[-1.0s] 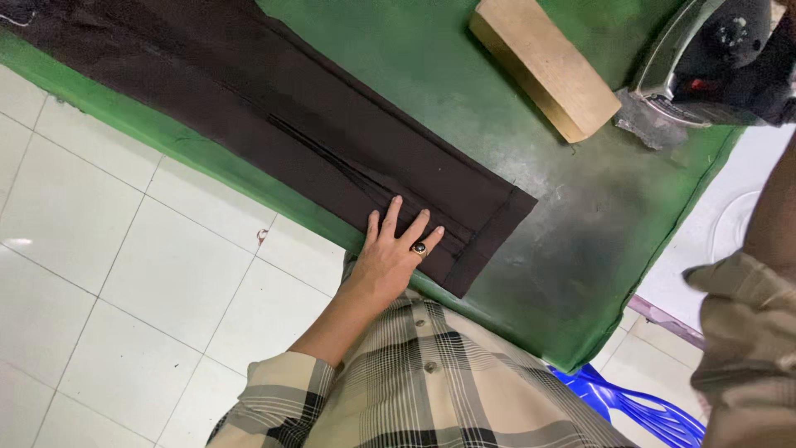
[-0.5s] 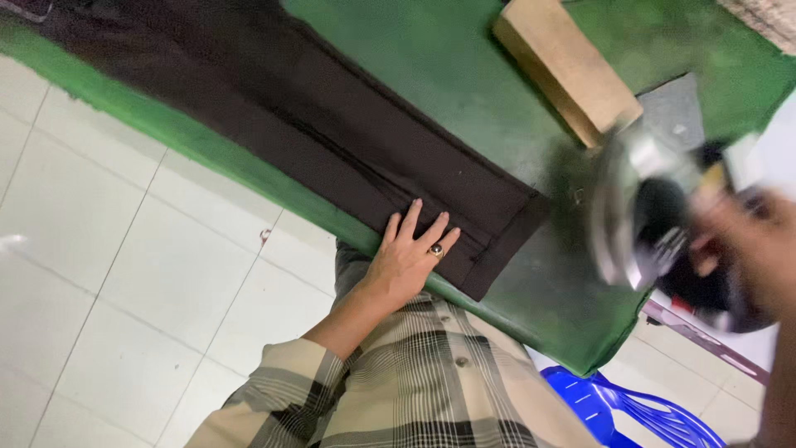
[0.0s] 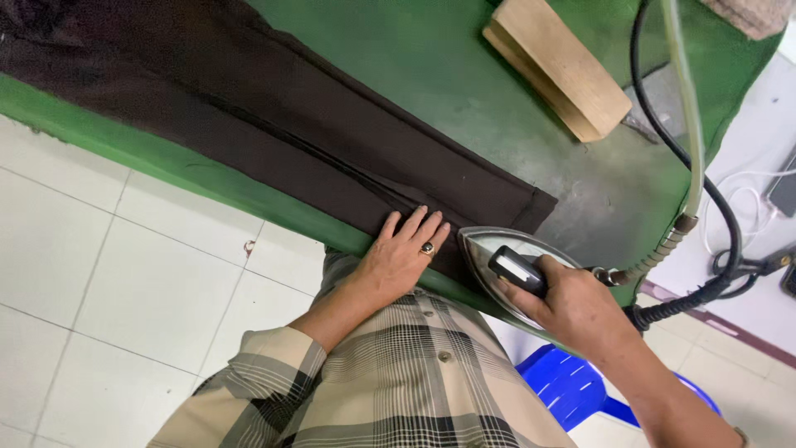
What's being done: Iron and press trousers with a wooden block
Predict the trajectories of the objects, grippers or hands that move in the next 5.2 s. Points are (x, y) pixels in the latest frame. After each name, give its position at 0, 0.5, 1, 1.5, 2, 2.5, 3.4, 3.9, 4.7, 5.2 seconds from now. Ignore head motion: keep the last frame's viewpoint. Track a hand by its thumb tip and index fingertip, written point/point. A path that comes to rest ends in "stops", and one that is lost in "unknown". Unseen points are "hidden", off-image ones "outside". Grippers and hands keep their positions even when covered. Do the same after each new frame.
steam iron with black handle: (529, 280) (465, 240) (456, 233) (440, 217) (383, 184) (377, 180) (253, 121) (446, 218) (515, 264) (471, 245)
left hand: (431, 254)/(448, 231) (365, 203)/(363, 176) (367, 173)/(365, 167) (362, 160)/(363, 155) (229, 136)/(223, 134) (240, 103)/(242, 110) (387, 263)/(394, 255) (359, 239)/(350, 231) (415, 262)/(407, 213) (386, 249)/(365, 200)
right hand: (508, 295)/(540, 292) (446, 252)/(480, 240) (440, 248)/(482, 236) (424, 228)/(463, 226) (360, 197)/(403, 184) (350, 193)/(398, 180) (186, 103)/(247, 95) (426, 235)/(465, 215) (499, 284)/(539, 276) (456, 267)/(500, 255)

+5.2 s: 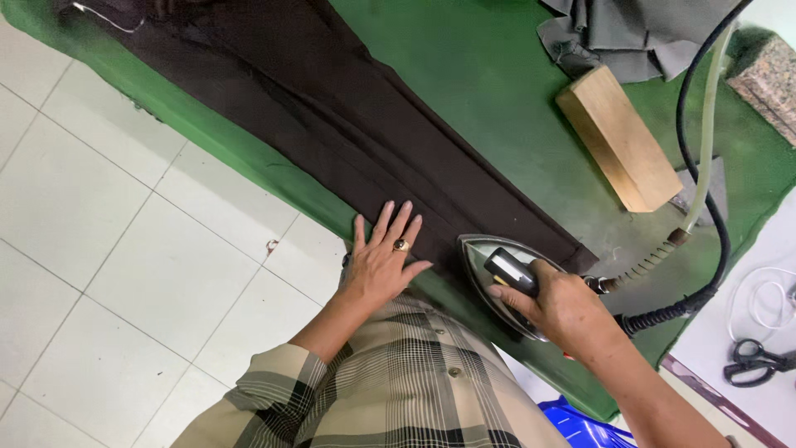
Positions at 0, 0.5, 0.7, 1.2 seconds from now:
steam iron with black handle: (517, 284) (576, 331) (592, 342) outside
right hand: (500, 301)/(543, 298) (559, 342)/(589, 347) (584, 345)/(605, 354) outside

